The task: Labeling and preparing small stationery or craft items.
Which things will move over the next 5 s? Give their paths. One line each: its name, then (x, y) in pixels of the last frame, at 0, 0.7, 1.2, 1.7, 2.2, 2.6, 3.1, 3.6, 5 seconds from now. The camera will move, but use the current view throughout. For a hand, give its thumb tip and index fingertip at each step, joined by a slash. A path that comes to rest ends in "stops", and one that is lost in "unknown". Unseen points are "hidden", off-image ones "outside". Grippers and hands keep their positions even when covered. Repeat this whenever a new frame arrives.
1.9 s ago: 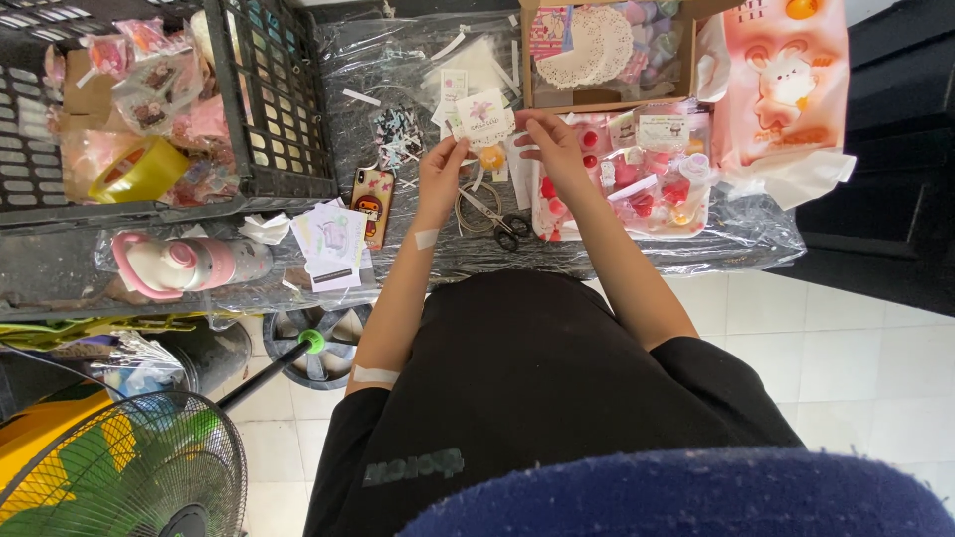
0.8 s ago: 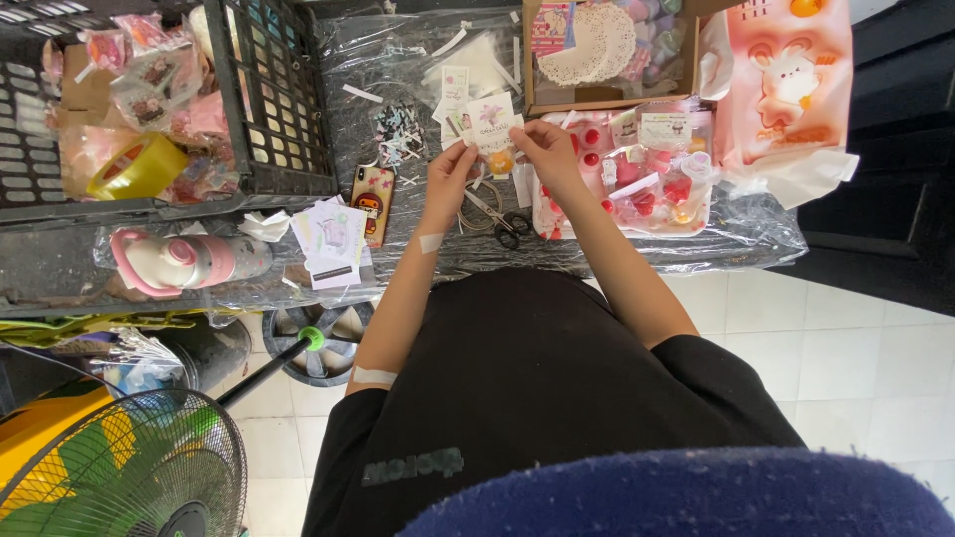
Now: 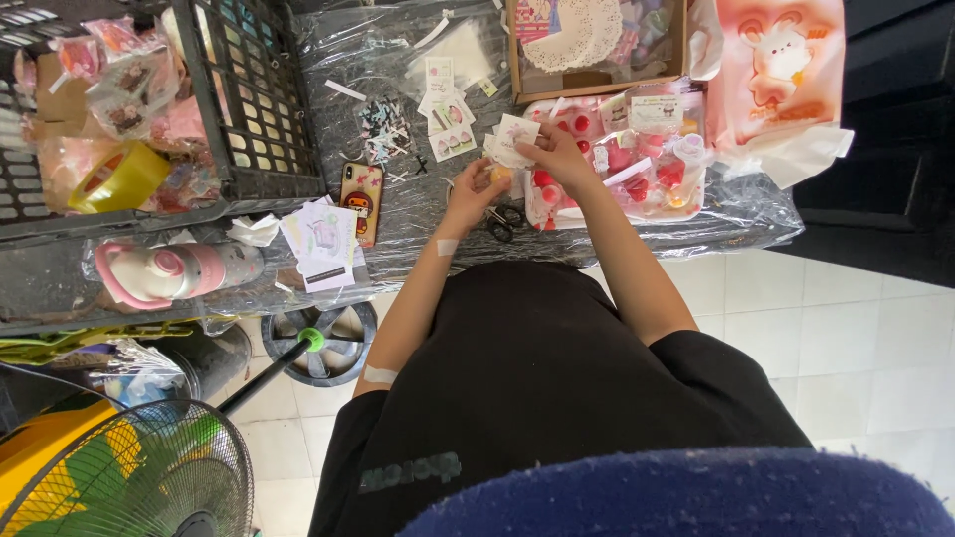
small clear packet with white label card and orange item: (510, 149) (592, 133) (628, 154) (628, 159) (628, 170) (665, 174) (654, 175) (643, 179) (666, 161)
left hand: (504, 181)/(497, 161) (573, 174)/(575, 149) (547, 159)/(552, 150) (485, 173)/(489, 167) (486, 182)/(484, 174) (485, 182)/(483, 173) unknown
right hand: (520, 146)/(519, 130) (601, 161)/(605, 152) (653, 166)/(665, 154) (661, 163)/(669, 150) (643, 176)/(657, 171) (680, 175)/(689, 165) (654, 178)/(664, 168) (634, 173)/(647, 167) (683, 171)/(692, 160)

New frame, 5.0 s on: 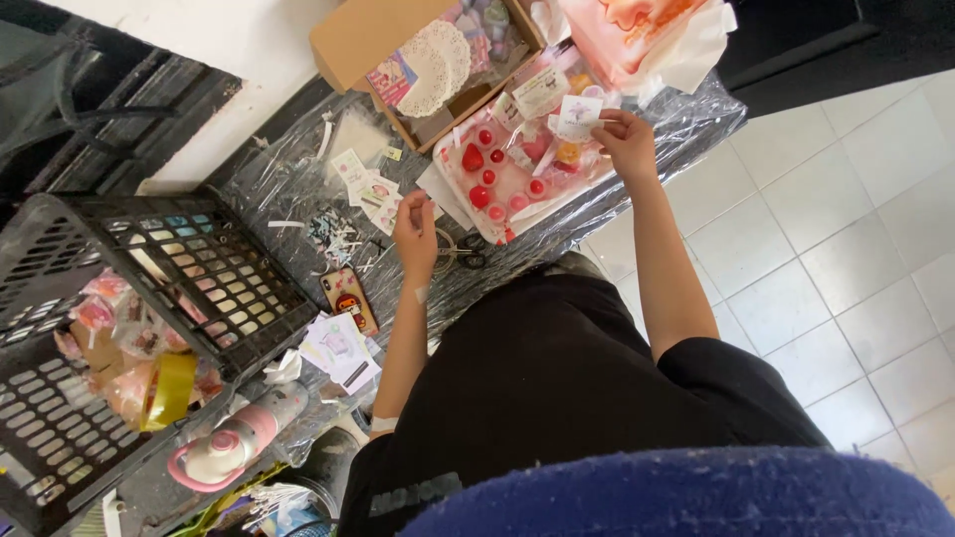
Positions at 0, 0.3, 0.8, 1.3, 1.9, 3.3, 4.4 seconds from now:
small clear packet with white label card and orange item: (575, 128) (590, 119) (607, 109) (603, 111) (609, 121) stops
left hand: (427, 205)/(423, 195) (506, 151)/(503, 141) (580, 122)/(583, 122) (577, 124)/(579, 122) (597, 115)/(593, 117) (573, 120)/(581, 122) (572, 119)/(579, 119)
right hand: (594, 130)/(598, 115) (610, 119)/(611, 106) (631, 97)/(627, 92) (622, 98)/(617, 92) (620, 109)/(620, 100) (637, 102)/(632, 102) (638, 109)/(631, 110)

